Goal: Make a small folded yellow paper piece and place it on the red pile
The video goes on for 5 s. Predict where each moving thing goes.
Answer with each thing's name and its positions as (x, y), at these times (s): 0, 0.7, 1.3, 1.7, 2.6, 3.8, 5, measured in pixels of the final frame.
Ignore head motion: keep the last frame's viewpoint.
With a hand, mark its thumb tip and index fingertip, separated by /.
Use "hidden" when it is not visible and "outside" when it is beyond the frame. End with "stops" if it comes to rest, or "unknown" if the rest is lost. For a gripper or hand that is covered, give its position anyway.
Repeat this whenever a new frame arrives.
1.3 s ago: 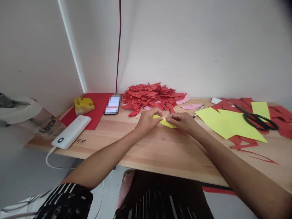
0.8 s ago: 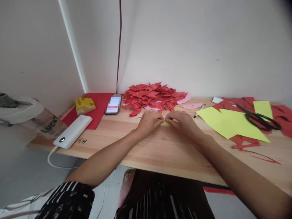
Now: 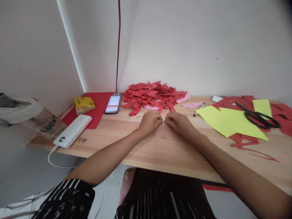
right hand: (167, 121)/(167, 123) (168, 121)/(165, 120) (169, 119)/(167, 120) (165, 118)/(167, 119) (164, 119)/(167, 118) (167, 119)/(169, 117) (167, 116)/(169, 117)

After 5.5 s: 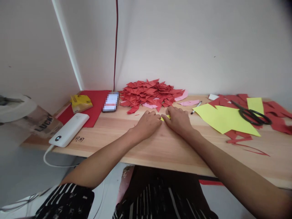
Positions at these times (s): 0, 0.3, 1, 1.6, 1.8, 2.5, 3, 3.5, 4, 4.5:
small folded yellow paper: (163, 119) (163, 119) (164, 119) (164, 119) (163, 119) (163, 119) (161, 119) (162, 123) (162, 119) (157, 109)
left hand: (159, 123)/(158, 125) (159, 122)/(157, 125) (159, 122)/(157, 125) (158, 121)/(156, 125) (158, 122)/(156, 125) (157, 122)/(157, 125) (156, 118)/(156, 120) (160, 120)/(160, 124) (161, 118)/(162, 119) (156, 112)/(158, 111)
right hand: (164, 115)/(168, 114) (169, 113)/(169, 115) (168, 115)/(168, 114) (167, 113)/(168, 115) (164, 115)/(168, 114) (168, 115)/(169, 115) (167, 119)/(166, 119) (165, 117)/(166, 121) (167, 112)/(165, 113) (162, 119)/(157, 115)

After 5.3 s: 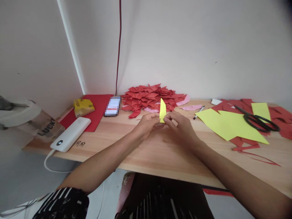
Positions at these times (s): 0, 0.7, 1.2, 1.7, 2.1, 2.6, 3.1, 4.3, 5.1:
small folded yellow paper: (162, 111) (165, 113) (164, 114) (164, 114) (164, 115) (163, 114) (165, 113) (168, 112) (168, 112)
left hand: (165, 120)/(167, 117) (166, 123)/(169, 121) (166, 123)/(167, 122) (165, 123)/(166, 123) (165, 123)/(166, 122) (165, 123)/(166, 122) (165, 121)/(165, 114) (170, 123)/(169, 126) (162, 118)/(164, 125)
right hand: (166, 119)/(166, 124) (167, 119)/(168, 123) (167, 119)/(168, 123) (166, 119)/(167, 123) (166, 119)/(167, 123) (165, 119)/(166, 122) (165, 115)/(168, 116) (166, 114)/(168, 120) (164, 117)/(167, 123)

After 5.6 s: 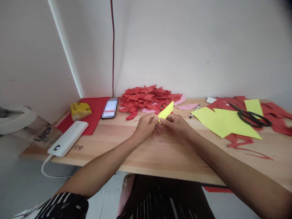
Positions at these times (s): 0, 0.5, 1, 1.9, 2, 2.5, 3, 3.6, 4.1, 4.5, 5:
small folded yellow paper: (166, 111) (167, 112) (167, 114) (158, 120) (156, 119) (153, 119) (156, 118) (158, 117) (158, 117) (159, 119) (158, 120)
left hand: (159, 118)/(160, 123) (161, 119)/(161, 124) (164, 121)/(162, 122) (155, 115)/(157, 107) (153, 112)/(156, 109) (154, 110)/(155, 110) (158, 118)/(158, 108) (158, 115)/(156, 112) (159, 116)/(156, 113) (161, 118)/(158, 114) (160, 117)/(158, 115)
right hand: (159, 121)/(163, 125) (160, 118)/(163, 119) (161, 115)/(165, 120) (160, 121)/(165, 125) (160, 121)/(163, 125) (162, 126)/(156, 125) (161, 120)/(164, 124) (161, 120)/(165, 122) stops

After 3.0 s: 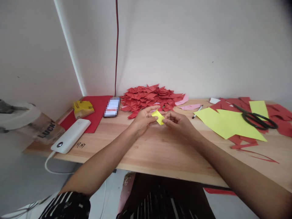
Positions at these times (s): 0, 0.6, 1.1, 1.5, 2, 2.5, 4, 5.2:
small folded yellow paper: (159, 117) (160, 116) (161, 116) (161, 118) (160, 119) (160, 120) (157, 126) (157, 127)
left hand: (161, 117)/(161, 107) (161, 114)/(158, 112) (161, 115)/(158, 113) (164, 117)/(161, 113) (162, 117)/(160, 114) (161, 118)/(160, 113) (163, 120)/(161, 123) (162, 118)/(159, 121)

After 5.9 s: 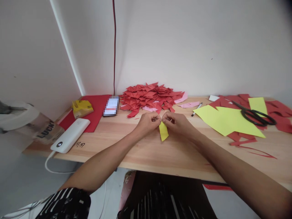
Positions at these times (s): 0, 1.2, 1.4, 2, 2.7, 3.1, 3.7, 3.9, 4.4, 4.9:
small folded yellow paper: (163, 130) (166, 129) (165, 128) (165, 128) (165, 124) (162, 119) (160, 114) (159, 113) (160, 115) (161, 114)
left hand: (160, 121)/(160, 123) (161, 120)/(159, 124) (160, 119)/(158, 123) (161, 117)/(155, 122) (160, 114)/(154, 121) (157, 110)/(152, 118) (159, 113)/(160, 107) (158, 109)/(159, 110) (159, 111)/(161, 110) (160, 118)/(160, 110)
right hand: (164, 120)/(165, 123) (164, 120)/(167, 124) (164, 120)/(168, 125) (161, 122)/(167, 125) (161, 124)/(165, 129) (167, 121)/(165, 117) (165, 119)/(163, 116) (164, 118)/(165, 119) (162, 119)/(166, 120) (162, 118)/(167, 119)

